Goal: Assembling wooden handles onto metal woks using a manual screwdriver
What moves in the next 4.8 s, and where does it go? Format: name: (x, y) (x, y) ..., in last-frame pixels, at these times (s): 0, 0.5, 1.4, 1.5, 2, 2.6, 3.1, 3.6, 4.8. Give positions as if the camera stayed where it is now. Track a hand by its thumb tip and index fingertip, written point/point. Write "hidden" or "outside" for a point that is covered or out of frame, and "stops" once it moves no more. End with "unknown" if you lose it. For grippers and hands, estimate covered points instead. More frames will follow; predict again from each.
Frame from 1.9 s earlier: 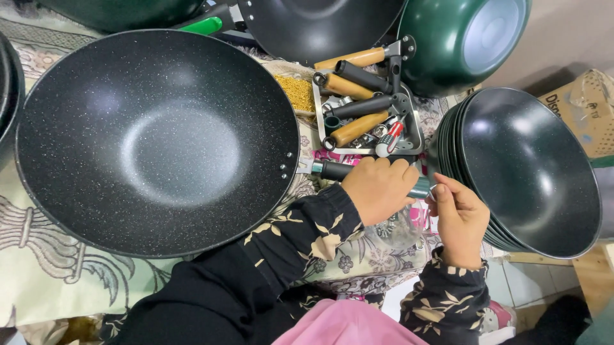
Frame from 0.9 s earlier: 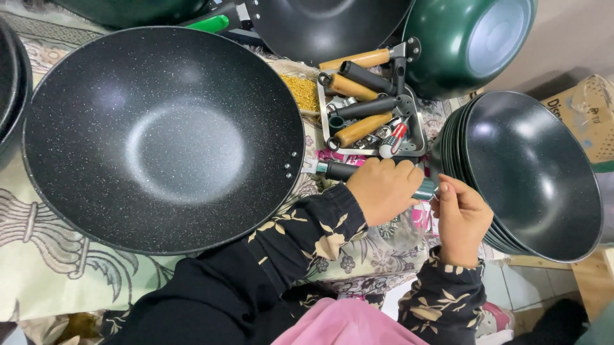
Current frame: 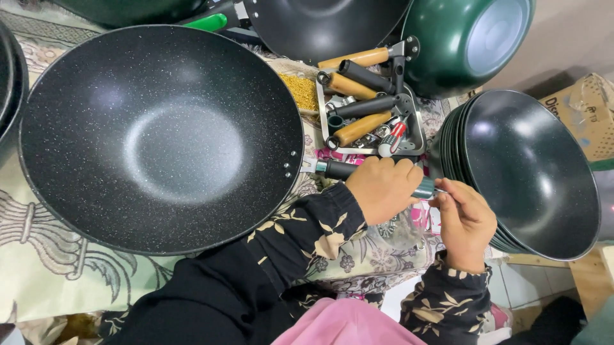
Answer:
right hand: (440, 193)/(444, 181) (443, 190)/(445, 180) (445, 186)/(444, 179) (446, 187)/(445, 180) (450, 195)/(459, 182) (435, 195)/(438, 184) (438, 193)/(439, 182) (434, 195)/(436, 180) (416, 203)/(426, 177)

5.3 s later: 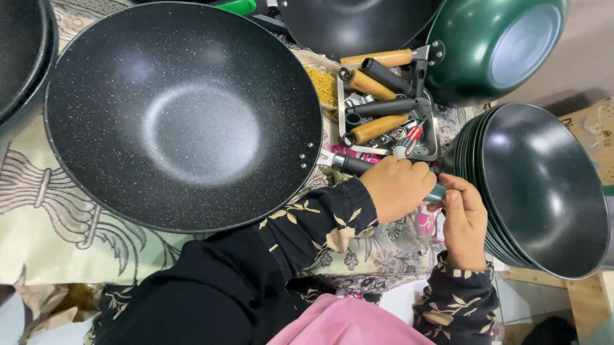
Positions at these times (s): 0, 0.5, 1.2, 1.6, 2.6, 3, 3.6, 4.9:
metal hanging ring screw: (446, 195) (447, 195) (448, 189) (441, 188) hidden hidden hidden (434, 190)
right hand: (455, 190)/(443, 177) (443, 199)/(450, 189) (447, 190)/(443, 185) (452, 179)/(444, 193) (441, 193)/(445, 179) (439, 191)/(443, 177) (439, 192)/(444, 179) (440, 183)/(433, 186)

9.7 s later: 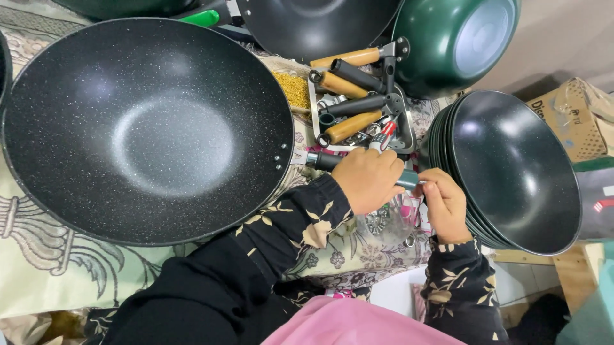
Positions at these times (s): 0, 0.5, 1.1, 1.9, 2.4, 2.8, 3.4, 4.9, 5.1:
right hand: (430, 180)/(413, 180) (427, 168)/(421, 191) (417, 187)/(418, 174) (421, 188)/(430, 171) (423, 183)/(417, 182) (423, 173)/(415, 190) (418, 187)/(419, 174) (419, 187)/(423, 170) (418, 187)/(422, 170)

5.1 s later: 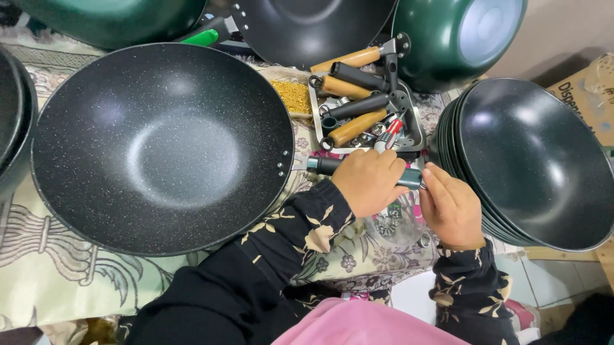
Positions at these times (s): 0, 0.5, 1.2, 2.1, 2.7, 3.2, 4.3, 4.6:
black speckled wok with black and green handle: (163, 149) (168, 150) (174, 150) (177, 146) (176, 145) (176, 143) (173, 145) (170, 146)
right hand: (423, 184)/(423, 167) (403, 196)/(408, 168) (422, 188)/(423, 174) (421, 192)/(419, 169) (419, 187)/(414, 169) (407, 194)/(406, 164) (425, 175)/(413, 188) (425, 169)/(413, 192)

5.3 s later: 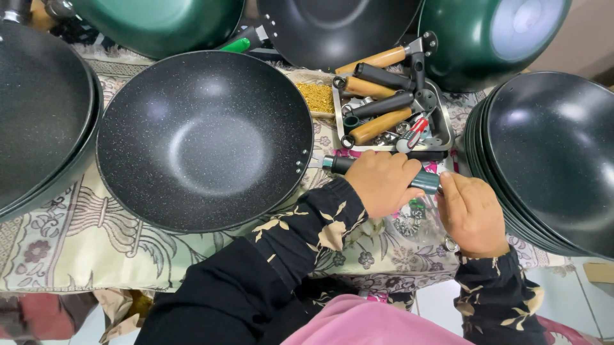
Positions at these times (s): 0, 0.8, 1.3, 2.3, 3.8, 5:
black speckled wok with black and green handle: (205, 142) (204, 141) (204, 140) (203, 142) (195, 131) (204, 150)
metal hanging ring screw: (441, 189) (442, 189) (441, 189) (442, 188) (430, 177) (430, 177)
left hand: (419, 191)/(409, 167) (401, 189)/(392, 168) (404, 191)/(391, 169) (423, 194)/(412, 165) (168, 196)/(161, 174) (175, 233)/(177, 213)
right hand: (441, 187)/(443, 172) (443, 190)/(445, 173) (441, 193)/(444, 173) (456, 173)/(439, 196) (321, 199)/(319, 190) (287, 220)/(277, 206)

